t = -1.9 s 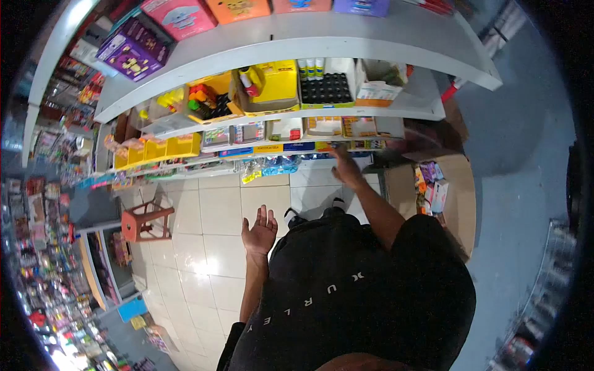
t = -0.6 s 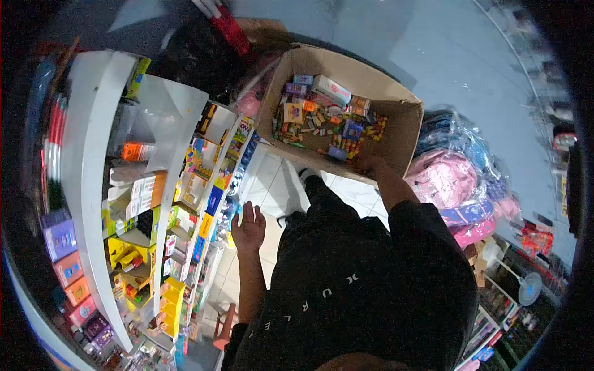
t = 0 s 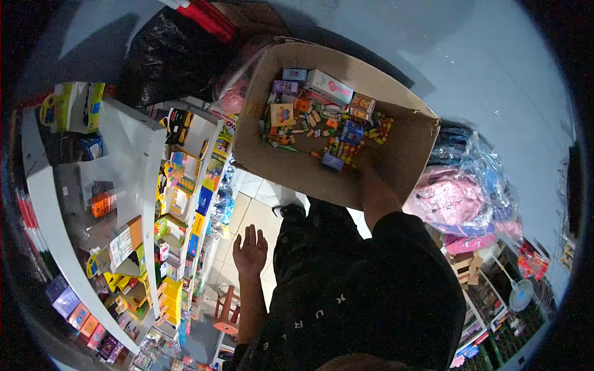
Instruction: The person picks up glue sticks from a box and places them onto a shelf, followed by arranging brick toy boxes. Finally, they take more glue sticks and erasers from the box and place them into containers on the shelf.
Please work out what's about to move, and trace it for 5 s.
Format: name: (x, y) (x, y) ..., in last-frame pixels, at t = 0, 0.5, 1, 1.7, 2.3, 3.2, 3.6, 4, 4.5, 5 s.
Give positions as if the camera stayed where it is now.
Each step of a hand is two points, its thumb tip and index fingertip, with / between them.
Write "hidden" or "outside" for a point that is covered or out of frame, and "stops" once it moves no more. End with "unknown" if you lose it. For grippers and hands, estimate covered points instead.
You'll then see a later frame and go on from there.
green glue stick with white cap: hidden hidden hidden hidden (258, 281) (234, 320) (214, 320) (183, 299) (113, 283) (112, 264)
yellow glue stick with red label: hidden hidden hidden hidden (239, 271) (239, 327) (240, 332) (222, 318) (215, 316) (211, 316)
left hand: (238, 236)/(247, 227) (242, 233)/(251, 225) (244, 235)/(254, 227) (242, 243)/(251, 231) (235, 290)/(236, 268) (221, 327)/(222, 318) (221, 325)/(227, 317) (200, 308)/(205, 297) (197, 306)/(199, 297) (193, 309)/(194, 298)
right hand: (354, 151)/(360, 147) (350, 152)/(357, 148) (329, 143)/(337, 135) (341, 124)/(339, 123) (243, 280)/(240, 268) (229, 322)/(227, 314) (210, 325)/(207, 317) (176, 298)/(172, 287) (117, 285)/(112, 281) (107, 263)/(94, 259)

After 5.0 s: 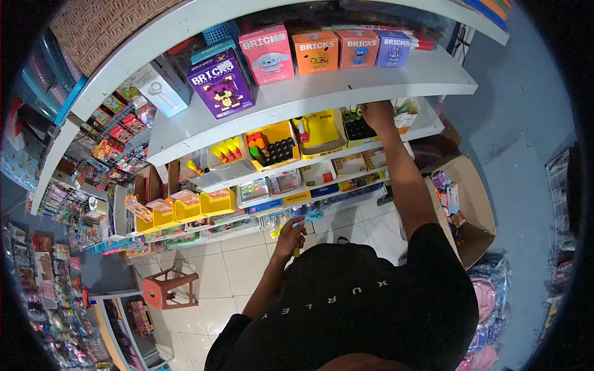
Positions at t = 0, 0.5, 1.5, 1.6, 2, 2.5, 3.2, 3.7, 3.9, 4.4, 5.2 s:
yellow glue stick with red label: (297, 249) (291, 245) (283, 212) (281, 210) (273, 213) (258, 211) (209, 165) (214, 158) (213, 156) (211, 159) (213, 162)
left hand: (302, 222)/(304, 219) (298, 219)/(299, 216) (273, 204)/(275, 188) (267, 204)/(267, 194) (250, 206)/(261, 201) (238, 218)/(250, 206) (229, 200)/(209, 178) (227, 197)/(208, 172) stops
right hand: (363, 104)/(365, 91) (366, 103)/(362, 88) (364, 103)/(361, 96) (346, 121)/(347, 118) (282, 218)/(283, 214) (263, 210)/(260, 205) (209, 168)/(212, 153) (216, 162)/(215, 151) (214, 159)/(214, 151) (211, 162)/(213, 155) (216, 158)/(214, 155)

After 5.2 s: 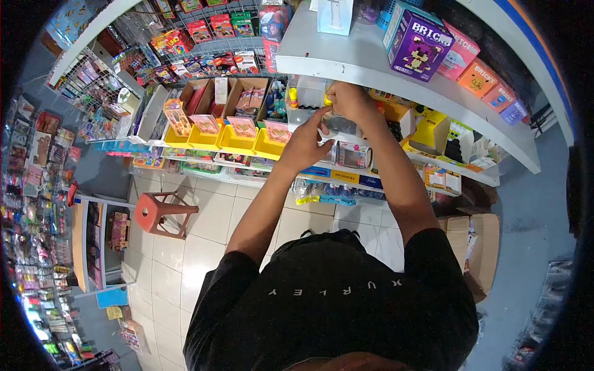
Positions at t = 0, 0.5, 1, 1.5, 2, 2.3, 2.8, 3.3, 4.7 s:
left hand: (333, 145)/(331, 109) (333, 141)/(332, 108) (313, 151)/(299, 138) (344, 249)/(345, 235) (404, 254)/(407, 243) (418, 300)/(422, 291) (429, 288)/(430, 281) (438, 250)/(440, 245) (447, 270)/(445, 264)
right hand: (334, 101)/(332, 97) (336, 103)/(337, 103) (350, 123)/(338, 111) (348, 186)/(346, 170) (422, 271)/(424, 262) (429, 295)/(431, 289) (441, 282)/(441, 277) (443, 273)/(443, 268) (454, 257)/(454, 253)

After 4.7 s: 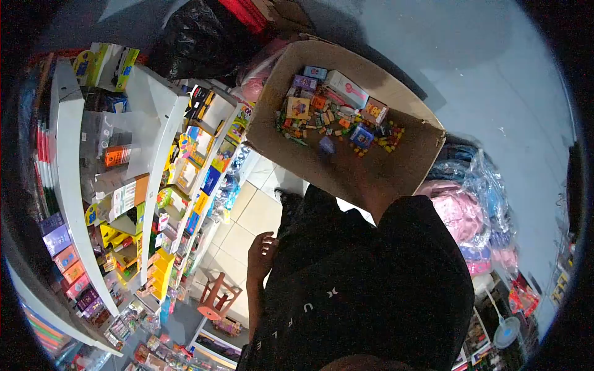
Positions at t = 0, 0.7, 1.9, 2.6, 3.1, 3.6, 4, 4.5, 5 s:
lavender Bricks box with black-eared character: (327, 146) (351, 142) (334, 146) (192, 287) (109, 288) (45, 240) (44, 238) (43, 245) (50, 271)
blue Bricks box with duck character: (362, 137) (360, 130) (332, 160) (179, 274) (182, 273) (182, 280) (181, 276) (181, 271) (187, 277)
left hand: (276, 242)/(272, 234) (282, 243)/(279, 234) (234, 253)/(226, 238) (176, 280)/(179, 267) (178, 278)/(181, 270) (181, 284)/(182, 277) (180, 281)/(181, 274) (180, 277)/(182, 269) (185, 283)/(188, 274)
right hand: (324, 149)/(328, 136) (354, 129)/(356, 125) (331, 162)/(338, 147) (190, 293)/(186, 276) (114, 288)/(88, 275) (44, 224)/(30, 211) (52, 219)/(31, 210) (49, 224)/(23, 216) (54, 241)/(41, 247)

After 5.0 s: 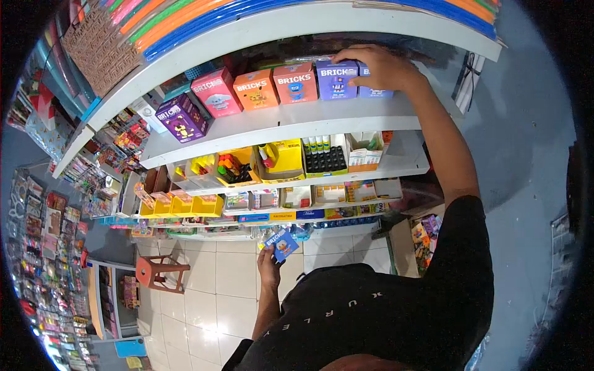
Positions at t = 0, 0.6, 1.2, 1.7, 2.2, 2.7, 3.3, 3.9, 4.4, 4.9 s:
blue Bricks box with duck character: (281, 245) (279, 250) (274, 255) (272, 258) (267, 262) (266, 260) (252, 256) (240, 262) (240, 264) (239, 267)
left hand: (270, 247)/(274, 244) (267, 251)/(270, 249) (262, 256)/(265, 255) (260, 260)/(263, 259) (255, 264)/(259, 263) (254, 262)/(257, 262) (239, 259)/(243, 258) (226, 264)/(231, 264) (227, 266)/(233, 264) (226, 270)/(232, 268)
right hand: (353, 85)/(337, 57) (330, 77)/(314, 49) (303, 86)/(281, 67) (267, 89)/(251, 65) (264, 90)/(244, 78) (264, 89)/(245, 75) (214, 90)/(202, 65) (216, 87)/(205, 75) (202, 89)/(191, 67) (161, 129)/(154, 93)

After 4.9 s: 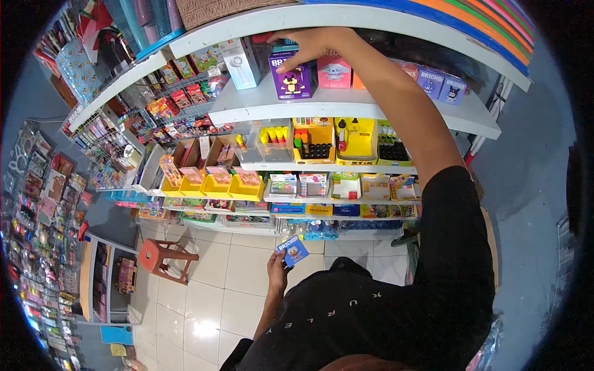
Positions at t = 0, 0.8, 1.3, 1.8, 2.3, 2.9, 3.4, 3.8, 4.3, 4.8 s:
blue Bricks box with duck character: (292, 250) (322, 232) (440, 155) (463, 104) (459, 97) stops
left hand: (282, 251)/(286, 251) (312, 232)/(315, 221) (372, 223)/(374, 206) (367, 231)/(365, 221) (371, 229)/(368, 220) (368, 234)/(366, 226) (377, 240)/(378, 236) (407, 240)/(406, 235) (436, 257)/(433, 254) (438, 258)/(433, 255)
right hand: (281, 72)/(272, 39) (340, 229)/(330, 200) (451, 165)/(455, 147) (471, 111)/(473, 94) (467, 110)/(471, 89) (439, 177)/(445, 168) (401, 276)/(403, 268) (439, 274)/(441, 268) (439, 290)/(444, 286) (457, 272)/(464, 278)

